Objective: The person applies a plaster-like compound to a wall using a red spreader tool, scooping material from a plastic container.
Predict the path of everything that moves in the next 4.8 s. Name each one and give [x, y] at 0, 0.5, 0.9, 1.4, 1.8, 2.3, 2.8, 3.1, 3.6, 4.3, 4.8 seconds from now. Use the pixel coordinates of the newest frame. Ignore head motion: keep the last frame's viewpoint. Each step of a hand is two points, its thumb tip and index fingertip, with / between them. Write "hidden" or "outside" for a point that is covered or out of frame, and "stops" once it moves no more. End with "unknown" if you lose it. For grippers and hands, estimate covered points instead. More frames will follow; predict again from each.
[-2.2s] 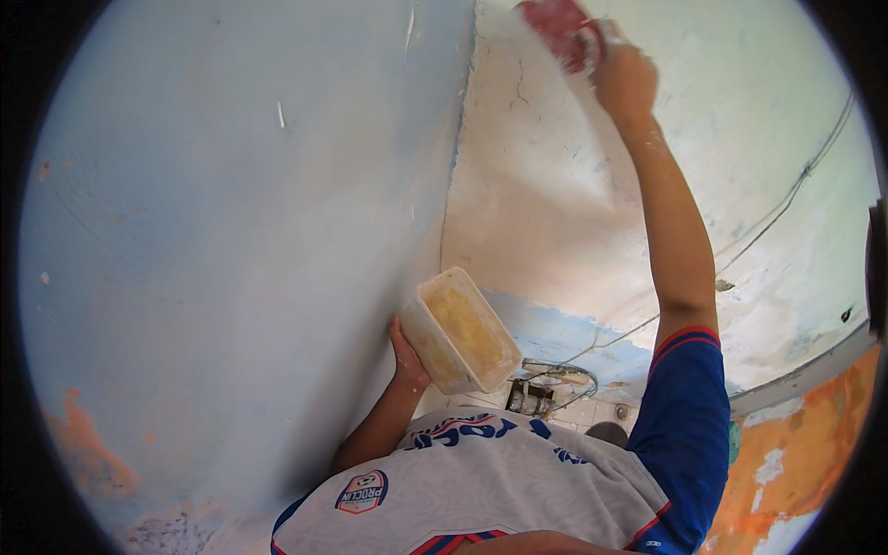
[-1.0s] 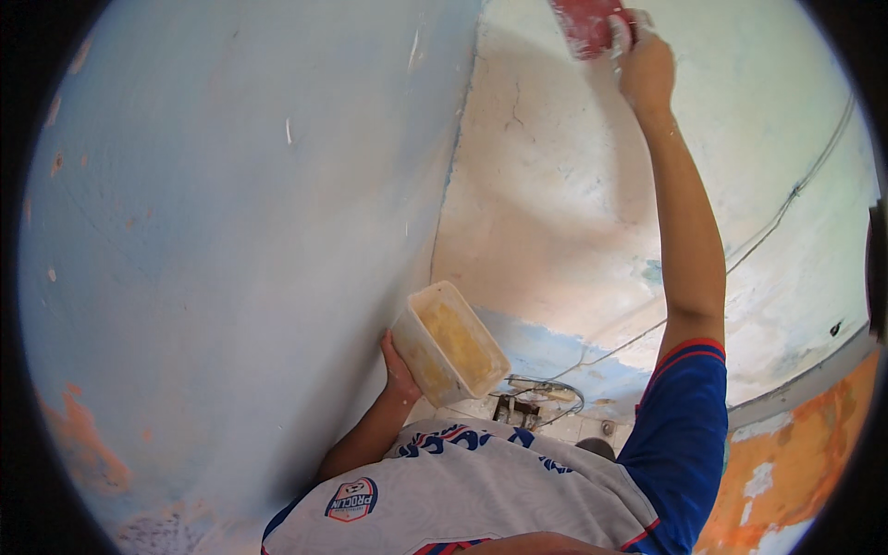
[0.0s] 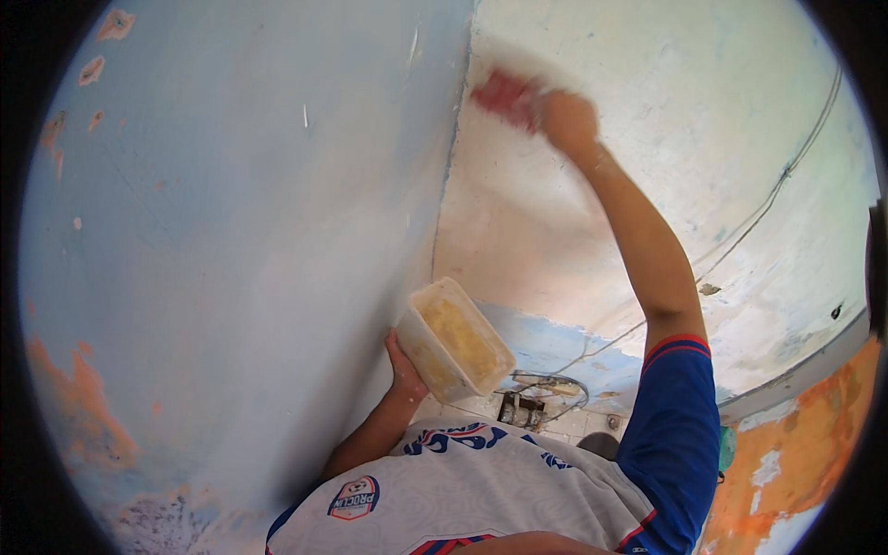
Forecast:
red plastic spreader: [509, 99] [556, 22] [545, 39] [496, 109] [522, 89] [534, 84] [488, 107] [514, 106] [501, 100] [502, 102] [541, 110]
rectangular plastic container: [454, 341] [451, 343] [454, 344] [454, 344] [454, 344] [452, 344] [450, 353] [449, 360] [451, 357] [443, 355] [437, 357]
right hand: [551, 101]/[550, 89] [571, 44]/[571, 39] [563, 71]/[563, 59] [529, 95]/[534, 88] [550, 93]/[553, 86] [532, 105]/[538, 104] [503, 123]/[503, 116] [519, 124]/[518, 118] [515, 114]/[518, 108] [522, 112]/[527, 115] [532, 125]/[534, 125]

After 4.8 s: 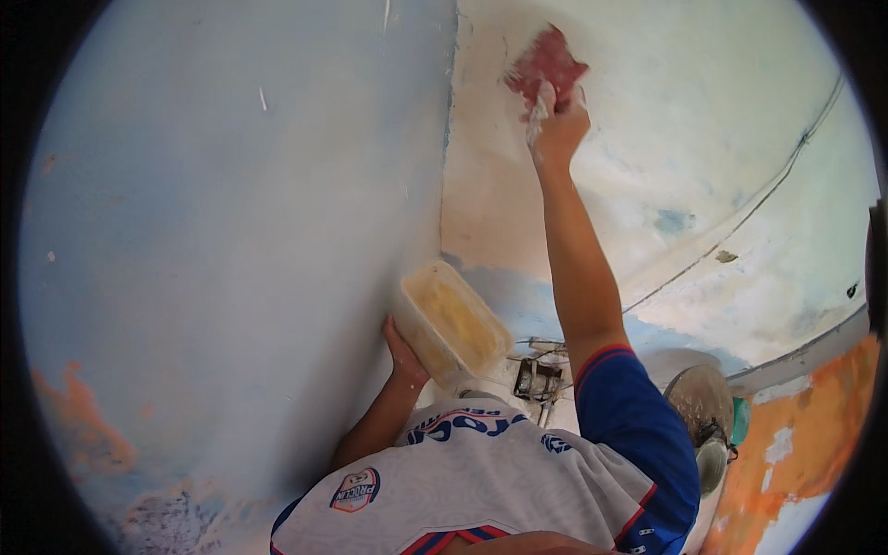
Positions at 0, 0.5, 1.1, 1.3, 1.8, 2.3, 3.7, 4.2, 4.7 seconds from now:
red plastic spreader: [547, 68] [499, 69] [558, 73] [517, 73] [556, 73] [555, 72] [544, 78] [545, 61] [529, 54]
rectangular plastic container: [451, 326] [455, 337] [452, 335] [458, 335] [458, 338] [458, 339] [452, 341] [454, 330] [468, 312]
right hand: [538, 83]/[540, 84] [507, 85]/[511, 81] [550, 87]/[553, 87] [538, 88]/[542, 84] [560, 90]/[565, 91] [559, 88]/[559, 91] [545, 93]/[550, 89] [563, 74]/[563, 68] [546, 38]/[554, 33]

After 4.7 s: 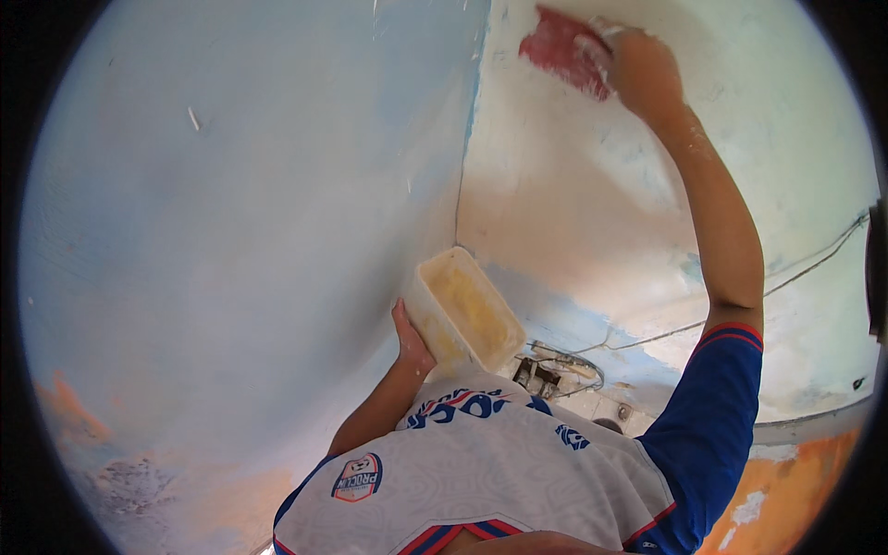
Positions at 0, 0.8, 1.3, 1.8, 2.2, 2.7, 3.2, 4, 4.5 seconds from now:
red plastic spreader: [568, 50] [560, 17] [535, 51] [544, 23] [534, 67] [545, 13] [560, 13] [623, 166] [644, 364]
rectangular plastic container: [463, 312] [474, 293] [478, 290] [475, 289] [473, 293] [471, 299] [463, 305] [454, 308] [510, 331]
left hand: [402, 296]/[442, 280] [413, 277]/[457, 252] [418, 279]/[457, 260] [415, 279]/[454, 259] unknown
right hand: [589, 35]/[600, 30] [576, 19]/[582, 14] [553, 31]/[560, 22] [557, 27]/[561, 16] [549, 34]/[556, 26] [559, 19]/[568, 10] [571, 26]/[580, 15] [625, 200]/[629, 195] [651, 375]/[662, 368]

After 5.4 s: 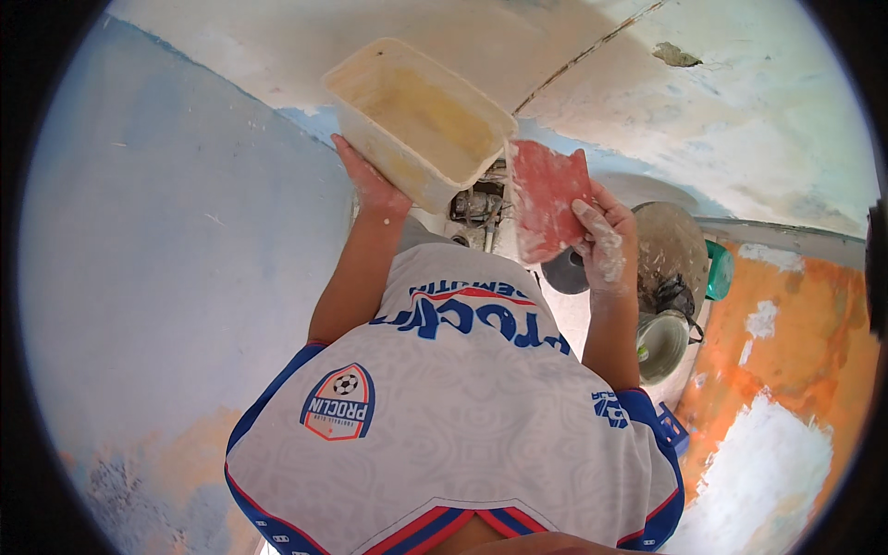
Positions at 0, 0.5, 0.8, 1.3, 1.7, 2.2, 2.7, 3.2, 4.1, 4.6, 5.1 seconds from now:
red plastic spreader: [549, 198] [486, 199] [471, 259] [510, 274] [528, 335] [606, 365] [662, 319] [603, 311] [627, 336] [630, 312] [593, 351]
rectangular plastic container: [418, 122] [377, 148] [358, 173] [355, 204] [430, 222] [473, 246] [487, 264] [500, 269] [507, 261] [500, 257] [447, 224]
left hand: [334, 136]/[374, 103] [294, 137]/[342, 100] [282, 167]/[326, 136] [282, 184]/[330, 158] [344, 194]/[408, 179] [396, 223]/[452, 199] [407, 257]/[457, 221] [434, 264]/[479, 231] [433, 254]/[475, 220] [424, 248]/[467, 218] [329, 226]/[383, 175]
right hand: [581, 201]/[573, 178] [528, 191]/[511, 172] [499, 247]/[495, 231] [545, 296]/[549, 280] [541, 373]/[549, 373] [608, 399]/[611, 401] [679, 344]/[683, 332] [633, 318]/[632, 306] [650, 331]/[643, 313] [659, 320]/[659, 300] [600, 378]/[608, 379]

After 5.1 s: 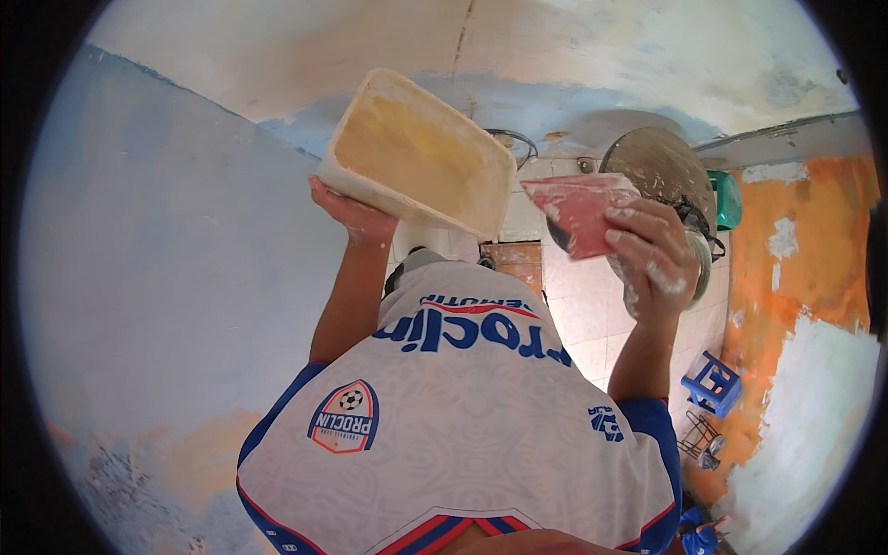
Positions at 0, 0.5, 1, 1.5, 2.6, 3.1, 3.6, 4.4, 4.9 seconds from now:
red plastic spreader: [583, 211] [474, 203] [439, 157] [405, 140] [415, 214] [421, 176] [441, 155] [622, 128] [655, 170]
rectangular plastic container: [418, 155] [356, 117] [331, 124] [323, 123] [323, 139] [302, 141] [324, 126] [481, 137] [529, 157]
left hand: [310, 176]/[352, 127] [243, 167]/[277, 107] [224, 162]/[265, 107] [224, 151]/[271, 105] [221, 167]/[260, 111] [202, 177]/[239, 111] [224, 159]/[266, 109] [365, 110]/[425, 88] [439, 128]/[491, 114]
right hand: [605, 245]/[611, 234] [487, 263]/[478, 241] [455, 210]/[431, 188] [422, 204]/[396, 166] [433, 264]/[411, 245] [444, 237]/[413, 203] [460, 214]/[436, 181] [621, 189]/[623, 172] [683, 214]/[688, 199]

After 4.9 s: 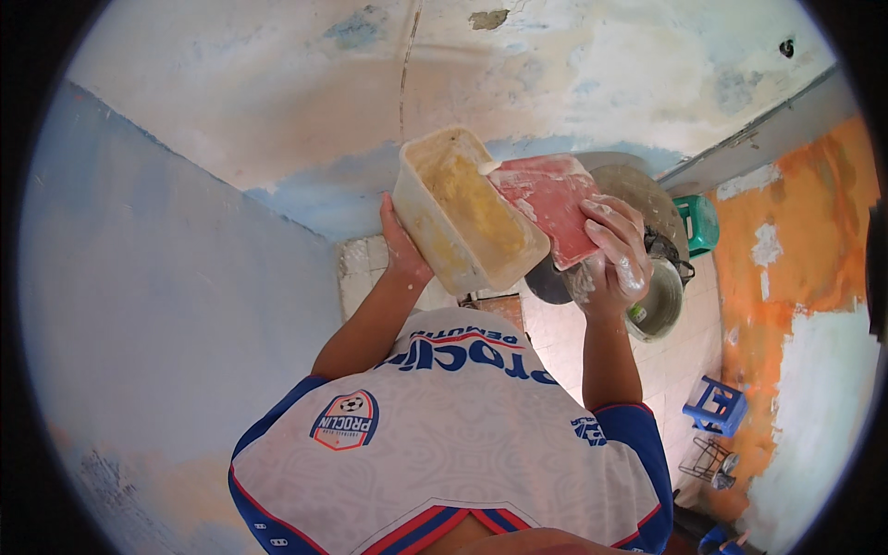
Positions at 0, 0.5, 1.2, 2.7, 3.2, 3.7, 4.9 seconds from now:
red plastic spreader: [549, 203] [561, 177] [374, 100] [395, 61] [401, 51] [411, 42] [379, 62]
rectangular plastic container: [468, 212] [433, 240] [308, 245] hidden hidden hidden [289, 232]
left hand: [385, 195]/[432, 177] [367, 239]/[408, 212] [262, 269]/[282, 234] unknown
right hand: [584, 238]/[589, 222] [587, 188]/[588, 181] [395, 100]/[402, 89] [408, 67]/[417, 64] [414, 52]/[426, 49] [414, 50]/[427, 46] [398, 60]/[413, 52]

